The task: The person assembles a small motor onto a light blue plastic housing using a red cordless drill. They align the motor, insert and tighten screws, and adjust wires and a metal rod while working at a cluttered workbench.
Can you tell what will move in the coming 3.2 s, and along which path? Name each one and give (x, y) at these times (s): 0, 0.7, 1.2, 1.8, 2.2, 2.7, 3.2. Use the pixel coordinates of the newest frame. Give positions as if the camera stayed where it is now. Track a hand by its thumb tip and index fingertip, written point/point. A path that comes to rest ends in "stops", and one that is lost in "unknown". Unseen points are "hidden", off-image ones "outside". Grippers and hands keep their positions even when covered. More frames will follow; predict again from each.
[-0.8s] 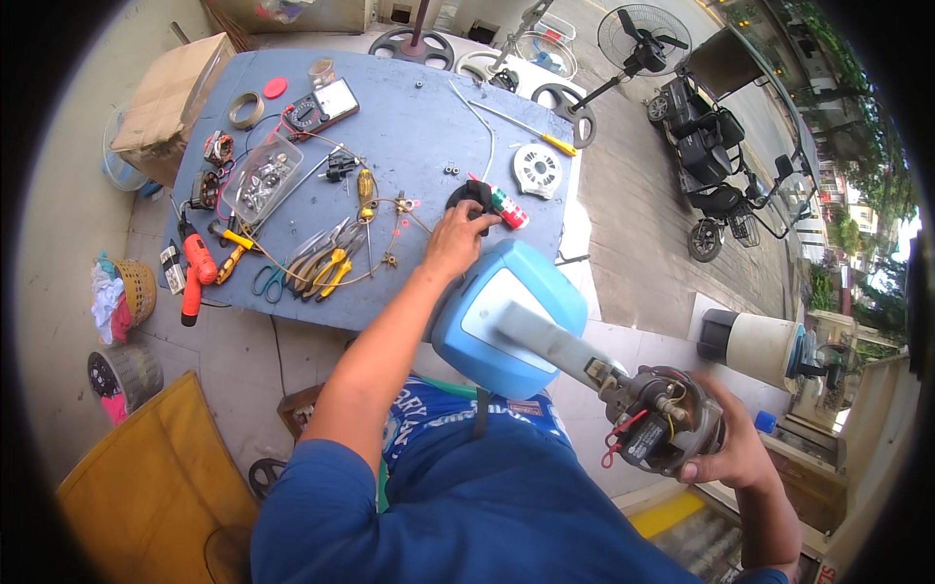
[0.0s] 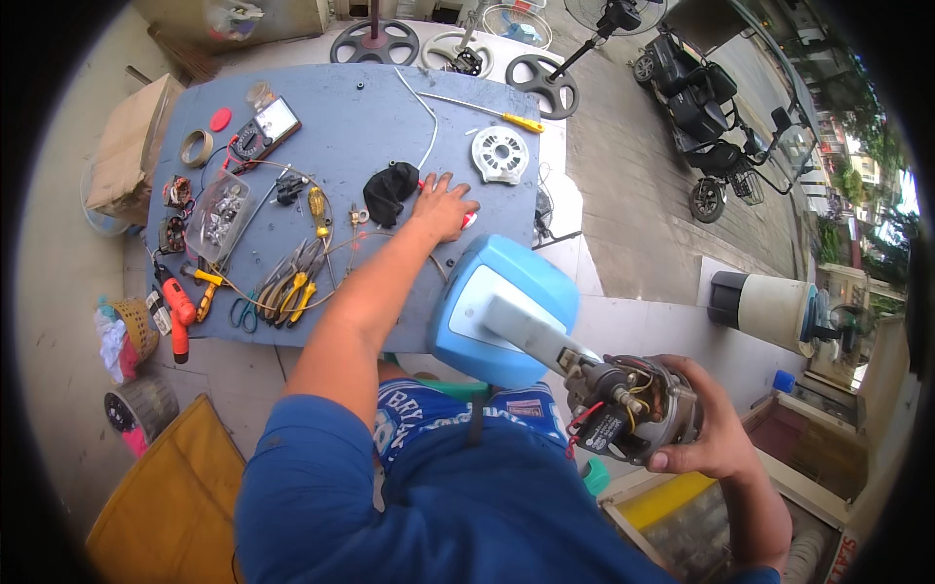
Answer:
light blue fan stand with motor: (544, 342) (494, 287) (476, 286) stops
red, white and green oil bottle: (456, 212) (270, 195) (263, 234) stops
left hand: (453, 225)/(472, 205) (294, 203)/(296, 171) (387, 230)/(396, 219) (307, 159)/(304, 149) (325, 142)/(322, 140) (329, 233)/(337, 227) (314, 230)/(326, 223)
right hand: (645, 468)/(650, 364) (573, 394)/(582, 268) (669, 399)/(668, 264) (541, 93)/(539, 65) (366, 84)/(359, 77) (377, 96)/(377, 86) (319, 160)/(313, 149)

